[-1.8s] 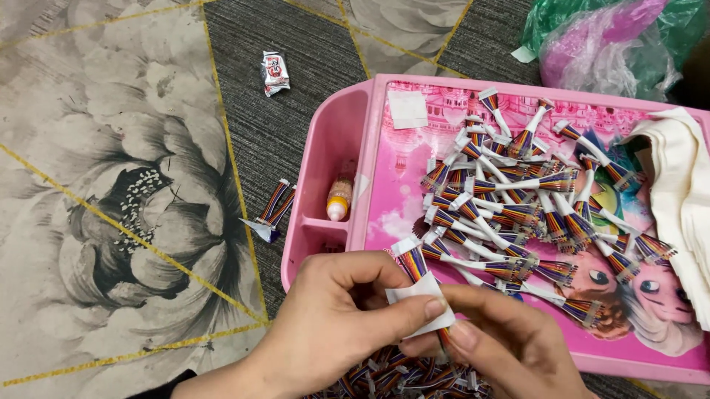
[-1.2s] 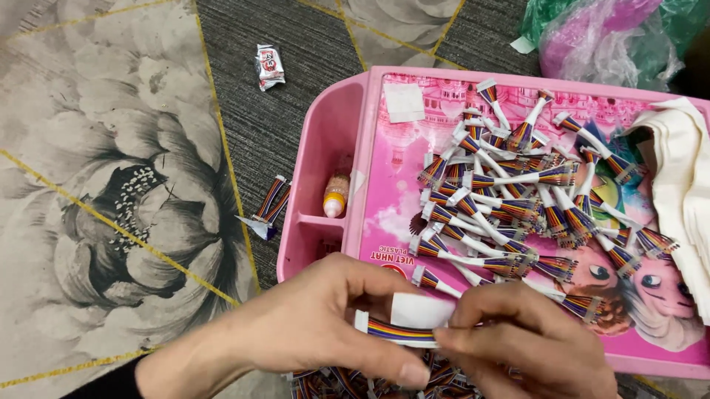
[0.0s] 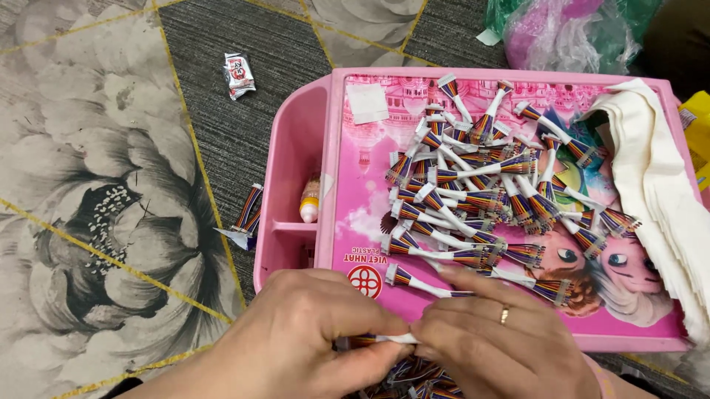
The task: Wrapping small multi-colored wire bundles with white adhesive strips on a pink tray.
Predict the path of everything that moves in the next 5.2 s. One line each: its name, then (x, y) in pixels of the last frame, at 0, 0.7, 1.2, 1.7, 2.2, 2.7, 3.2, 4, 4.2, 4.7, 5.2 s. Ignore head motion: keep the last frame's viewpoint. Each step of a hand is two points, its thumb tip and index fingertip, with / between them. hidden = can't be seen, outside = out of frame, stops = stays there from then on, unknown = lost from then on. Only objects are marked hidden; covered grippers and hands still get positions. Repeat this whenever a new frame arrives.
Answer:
multi-colored wire bundle: (394, 339) (428, 325) (434, 321) (458, 312) (463, 272) stops
small white adhesive piece: (399, 338) (421, 326) (429, 321) (437, 314) (443, 272) stops
pile of wrapped wire bundles: (488, 191) (488, 191) (488, 191) (488, 191) (502, 183) (494, 181) (480, 186) stops
left hand: (388, 351)/(393, 343) (386, 336)/(400, 317) (404, 325)/(418, 298) (450, 299)/(467, 232) (461, 303)/(479, 211) (474, 304)/(497, 250) outside outside outside outside (691, 312)/(695, 286)
right hand: (426, 348)/(423, 333) (427, 347)/(417, 331) (439, 341)/(433, 309) (638, 185)/(623, 142) outside (693, 264)/outside outside outside/(693, 181) (694, 190)/(686, 183) outside outside

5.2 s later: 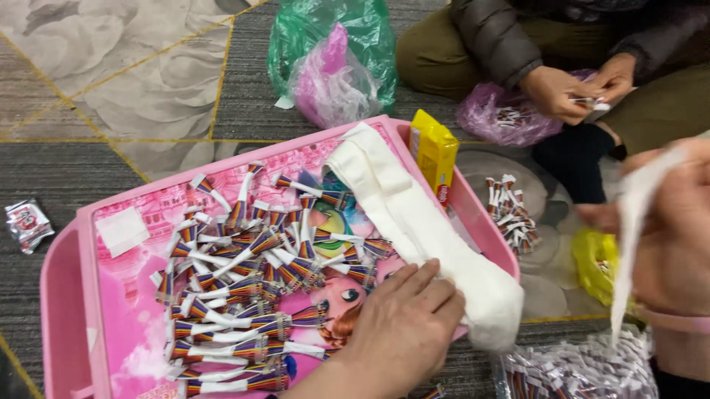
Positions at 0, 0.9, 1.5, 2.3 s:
white adhesive strip sheet: (630, 227) (134, 384) outside (199, 367)
pile of wrapped wire bundles: (253, 275) (270, 273) (273, 246) (279, 249)
left hand: (457, 322)/(454, 297) outside outside/(118, 340) (89, 384)/(80, 359)
right hand: (670, 173)/(645, 171) (330, 373)/(285, 339) (257, 377)/(197, 357) outside

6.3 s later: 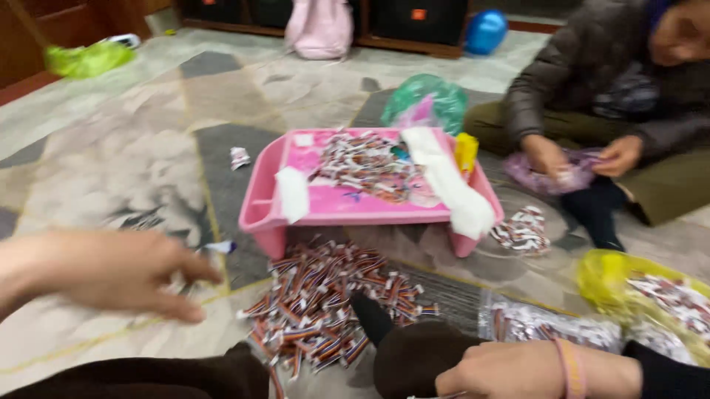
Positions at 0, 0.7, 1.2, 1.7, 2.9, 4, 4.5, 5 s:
white adhesive strip sheet: (292, 193) (292, 193) (292, 193) (292, 193) (292, 193) (315, 148) stops
multi-colored wire bundle: hidden hidden (404, 272) (371, 236) (366, 239) (375, 202) (372, 200) (369, 198)
left hand: (198, 316)/(216, 284) (308, 309)/(323, 310) (340, 278)/(341, 278) (363, 225)/(366, 231) (357, 216)/(359, 214) (312, 178)/(316, 181) (312, 179)/(311, 179) (311, 190)/(315, 186)
right hand: outside (446, 377)/(438, 376) (416, 275)/(421, 278) (371, 245)/(374, 262) (382, 267)/(377, 273) (379, 212)/(375, 205) (375, 210)/(372, 204) (372, 207)/(370, 203)

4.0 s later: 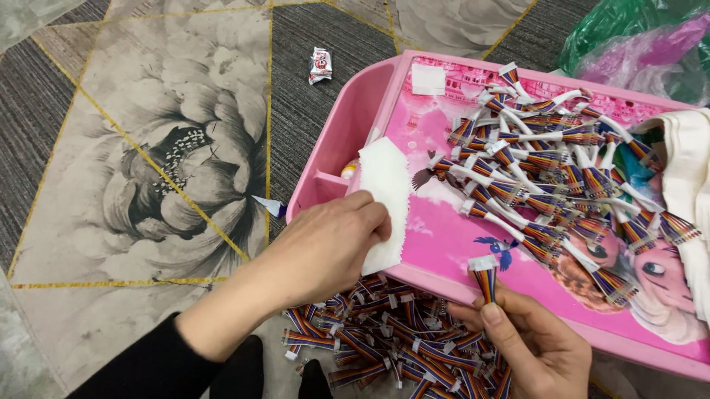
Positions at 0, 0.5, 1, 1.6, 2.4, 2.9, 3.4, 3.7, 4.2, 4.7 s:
multi-colored wire bundle: (487, 290) (481, 287) (475, 286) (488, 336) (440, 319) (447, 330) (442, 384) (441, 381) (450, 380) (447, 369)
small white adhesive piece: hidden hidden hidden (453, 364) (439, 347) (451, 350) (442, 359) (442, 369) (441, 367) (446, 358)
left hand: (368, 236)/(374, 237) (368, 242)/(366, 237) (358, 302)/(368, 301) (432, 363)/(431, 313) (447, 350)/(427, 350) (449, 329)/(436, 314) (426, 395)/(432, 394) (423, 395)/(429, 389) (426, 388)/(420, 390) (415, 316)/(455, 312)
right hand: (493, 321)/(485, 297) (486, 316)/(480, 294) (483, 315)/(477, 295) (501, 371)/(481, 359) (462, 377)/(459, 346) (471, 380)/(474, 364) outside/(457, 398) outside/(468, 398) outside/(466, 390) (485, 387)/(478, 373)

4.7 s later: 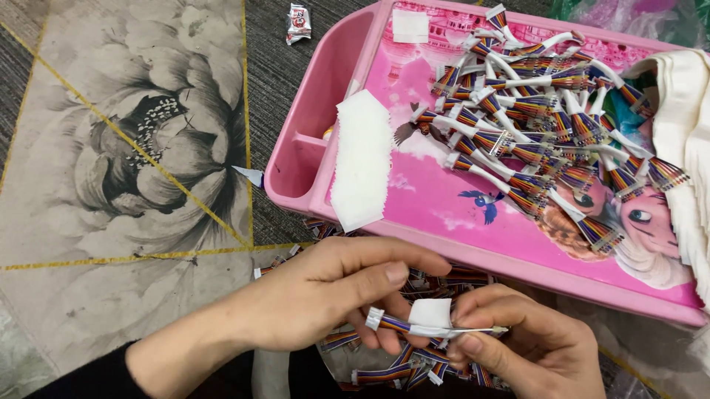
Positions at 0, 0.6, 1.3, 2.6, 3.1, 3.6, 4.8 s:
multi-colored wire bundle: (433, 329) (441, 303) (462, 292) (258, 142) (264, 143) (320, 179) hidden
small white adhesive piece: (430, 317) (443, 309) (387, 218) (228, 65) (224, 59) (259, 183) (395, 216)
left hand: (395, 276)/(438, 270) (424, 325)/(432, 320) (391, 304)/(382, 236) (232, 120)/(213, 60) (229, 117)/(211, 55) (252, 220)/(255, 189) (368, 309)/(388, 222)
right hand: (470, 344)/(463, 331) (478, 319)/(477, 302) (493, 314)/(487, 293) unknown

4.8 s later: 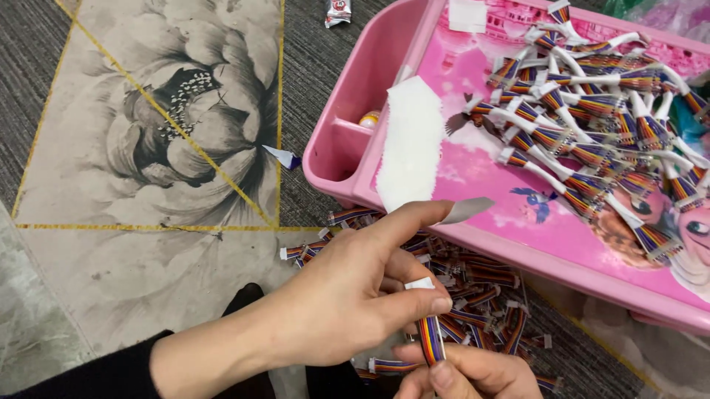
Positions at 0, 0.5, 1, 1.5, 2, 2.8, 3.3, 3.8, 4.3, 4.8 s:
small white adhesive piece: (465, 211) (473, 175) (509, 228) (491, 267) (491, 308) (485, 334) (486, 352) (466, 357) (486, 373) (471, 364)
multi-colored wire bundle: (430, 332) (454, 331) (477, 339) (548, 308) (534, 305) (490, 315) (479, 344) (462, 357) (466, 361) (471, 365)
left hand: (429, 309)/(452, 217) (468, 308)/(458, 184) (481, 371)/(498, 234) (482, 311)/(491, 278) (475, 309)/(474, 304) (502, 343)/(484, 343) (476, 343)/(468, 354) (479, 369)/(478, 372) (479, 372)/(476, 370) (465, 358)/(473, 348)
right hand: (437, 369)/(408, 358) (452, 360)/(419, 372) (479, 381)/outside (548, 336)/(527, 319) (533, 341)/(508, 309) (505, 361)/(480, 334) (499, 369)/(509, 359) (492, 372)/(502, 355) (499, 373)/(486, 375) (486, 382)/(463, 373)

